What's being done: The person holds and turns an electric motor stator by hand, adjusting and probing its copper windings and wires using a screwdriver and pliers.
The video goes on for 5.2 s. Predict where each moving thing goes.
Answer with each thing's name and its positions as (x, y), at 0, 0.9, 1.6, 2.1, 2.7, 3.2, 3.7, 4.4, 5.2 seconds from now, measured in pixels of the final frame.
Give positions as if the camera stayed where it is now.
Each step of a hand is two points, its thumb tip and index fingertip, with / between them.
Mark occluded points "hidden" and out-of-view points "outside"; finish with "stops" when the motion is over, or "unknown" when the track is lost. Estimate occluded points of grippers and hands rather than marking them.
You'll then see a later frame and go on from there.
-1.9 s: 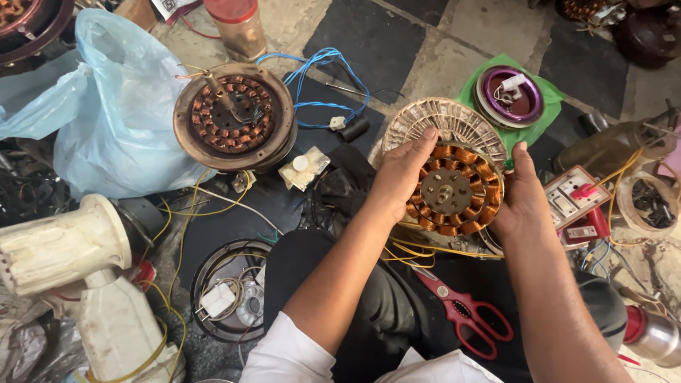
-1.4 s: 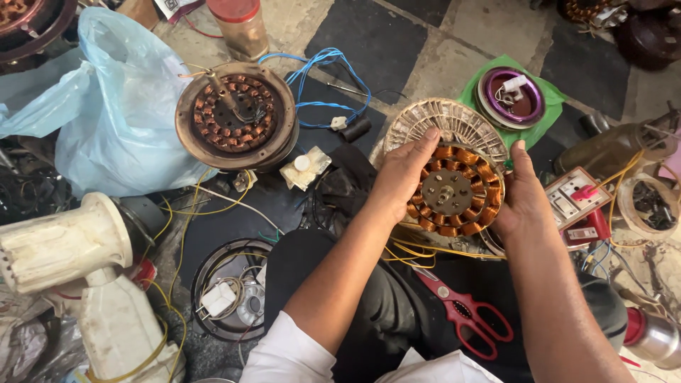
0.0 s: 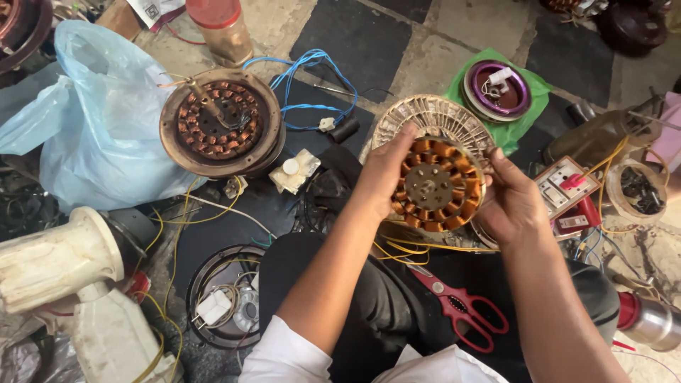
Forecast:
copper-wound motor stator: (436, 184) (368, 225) (376, 224) (377, 224) (429, 193) (434, 189) (436, 184) (434, 181) (421, 174)
green-handled screwdriver: hidden (447, 320) (465, 266) (469, 275) (552, 208) (546, 219) (559, 223) (540, 273) (538, 293)
left hand: (408, 128)/(426, 144) (381, 151)/(394, 205) (386, 148)/(399, 202) (386, 149)/(399, 200) (417, 141)/(415, 162) (406, 139)/(422, 150) (402, 134)/(419, 143) (394, 132)/(410, 140) (373, 131)/(392, 131)
right hand: (499, 145)/(488, 145) (375, 272)/(412, 268) (395, 247)/(423, 240) (403, 250)/(431, 241) (536, 189)/(526, 193) (507, 197)/(520, 192) (518, 199)/(531, 201) (501, 225)/(500, 217) (482, 283)/(474, 280)

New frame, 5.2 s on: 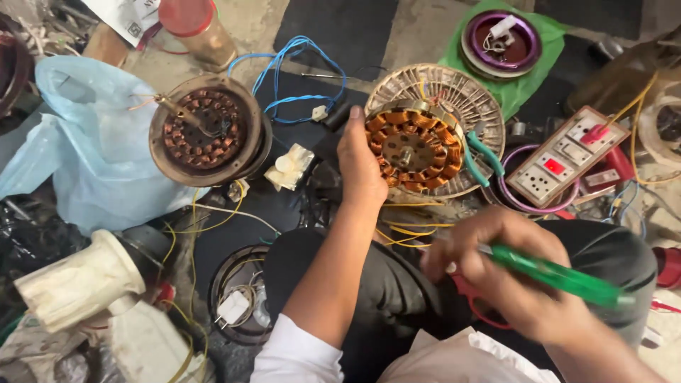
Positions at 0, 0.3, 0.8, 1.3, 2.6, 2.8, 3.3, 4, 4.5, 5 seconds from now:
green-handled screwdriver: (532, 267) (584, 195) (531, 152) (521, 103) (511, 56) (514, 77) (531, 68) (532, 149) (495, 177) (499, 178)
left hand: (354, 113)/(377, 110) (354, 112)/(374, 108) (348, 112)/(370, 106) (351, 110)/(372, 120) (358, 111)/(372, 136) (358, 110)/(372, 134) (357, 110)/(376, 123) (348, 113)/(373, 115) (350, 115)/(364, 141) (348, 117)/(368, 112)
right hand: (470, 263)/(463, 260) (529, 168)/(518, 152) (485, 125)/(484, 115) (466, 104)/(495, 87) (463, 82)/(475, 72) (456, 94)/(473, 80) (472, 85)/(483, 81) (502, 138)/(505, 133) (453, 149)/(466, 147) (459, 142)/(476, 144)

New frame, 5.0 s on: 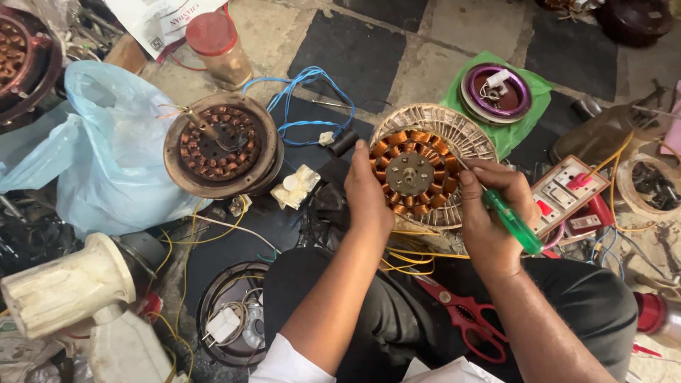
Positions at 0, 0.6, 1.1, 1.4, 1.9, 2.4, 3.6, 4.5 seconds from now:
copper-wound motor stator: (413, 171) (414, 172) (417, 174) (418, 176) (420, 177) (421, 180) (428, 185) (427, 187)
green-handled screwdriver: (500, 210) (512, 205) (519, 194) (528, 196) (530, 201) (530, 195) (523, 179) (448, 159)
left hand: (358, 145)/(375, 142) (359, 143)/(379, 141) (363, 143)/(382, 140) (364, 148)/(381, 155) (367, 146)/(380, 161) (368, 147)/(387, 149) (383, 150)/(386, 174) (388, 151)/(393, 172)
right hand: (464, 174)/(479, 178) (471, 174)/(482, 178) (475, 168)/(483, 168) (487, 177)/(490, 176) (488, 189)/(488, 185) (491, 177)/(491, 169) (474, 162)/(478, 155) (444, 172)/(438, 136)

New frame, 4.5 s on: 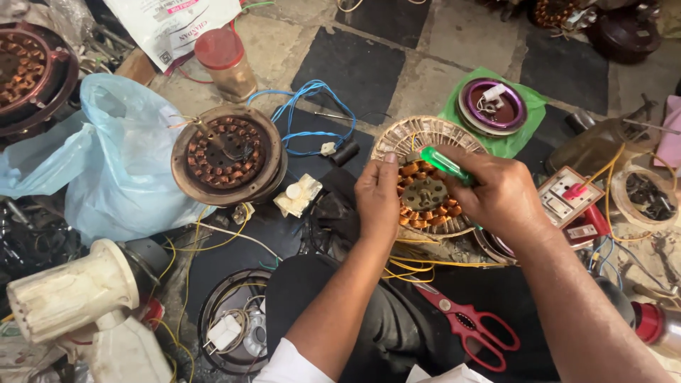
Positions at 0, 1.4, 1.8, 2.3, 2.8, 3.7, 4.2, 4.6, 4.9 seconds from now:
copper-wound motor stator: (428, 194) (428, 188) (416, 186) (419, 186) (421, 184) (422, 186) (423, 185) (408, 197) (378, 218)
green-handled screwdriver: (447, 165) (487, 134) (570, 194) (541, 210) (469, 210) (471, 207) (471, 209) (458, 244) (419, 262)
left hand: (389, 159)/(394, 179) (386, 154)/(392, 174) (366, 150)/(394, 149) (367, 151)/(388, 148) (370, 153)/(388, 152) (370, 157)/(388, 157) (371, 156)/(389, 157) (363, 163)/(388, 155) (376, 165)/(391, 188)
right hand: (444, 178)/(437, 144) (480, 148)/(487, 140) (575, 184)/(545, 190) (527, 192)/(519, 184) (449, 209)/(455, 187) (453, 201)/(456, 183) (454, 200)/(455, 183) (419, 239)/(447, 214) (383, 270)/(395, 251)

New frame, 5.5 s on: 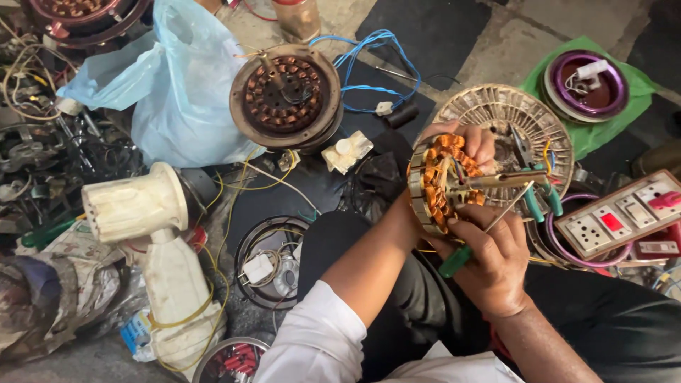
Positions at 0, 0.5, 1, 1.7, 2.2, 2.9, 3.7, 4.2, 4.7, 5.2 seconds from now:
copper-wound motor stator: (442, 185) (447, 179) (443, 183) (429, 198) (429, 204) (499, 166) (469, 177) (455, 175) stops
green-handled screwdriver: (477, 238) (529, 276) (472, 228) (504, 242) (526, 251) (534, 226) (525, 160) (529, 167) (527, 163) (617, 186)
left hand: (453, 120)/(463, 153) (446, 116)/(459, 145) (449, 120)/(462, 150) (453, 144)/(454, 175) (465, 150)/(456, 183) (437, 124)/(472, 132) (476, 168)/(461, 151) (450, 154)/(442, 144) (453, 156)/(446, 145) (462, 165)/(453, 149)
right hand: (432, 237)/(455, 221) (506, 222)/(514, 209) (474, 193)/(466, 173) (632, 130)/(617, 139) (478, 250)/(488, 203) (507, 193)/(519, 187) (494, 166)/(502, 166) (502, 159)/(502, 168) (504, 153)/(502, 161) (660, 168)/(607, 165)

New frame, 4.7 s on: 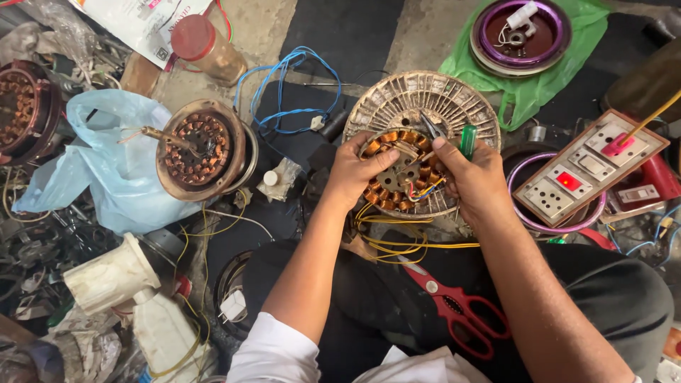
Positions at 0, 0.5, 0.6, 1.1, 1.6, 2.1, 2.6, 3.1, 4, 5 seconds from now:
copper-wound motor stator: (402, 169) (406, 171) (406, 170) (407, 172) (407, 172) (404, 171) (411, 175) stops
green-handled screwdriver: (468, 141) (557, 150) (535, 148) (483, 145) (491, 163) (451, 181) (468, 214) (456, 246) (458, 243) (465, 223)
left hand: (394, 153)/(391, 141) (404, 161)/(396, 144) (406, 162)/(397, 143) (407, 164)/(397, 144) (407, 163)/(398, 145) (412, 163)/(403, 144) (414, 164)/(405, 144) (416, 175)/(407, 156) stops
right hand: (440, 139)/(443, 145) (597, 120)/(543, 128) (560, 125)/(523, 133) (485, 129)/(466, 133) (460, 152)/(457, 150) (433, 177)/(424, 159) (443, 202)/(441, 187) (436, 219)/(432, 208) (438, 218)/(440, 206) (441, 209)/(444, 191)

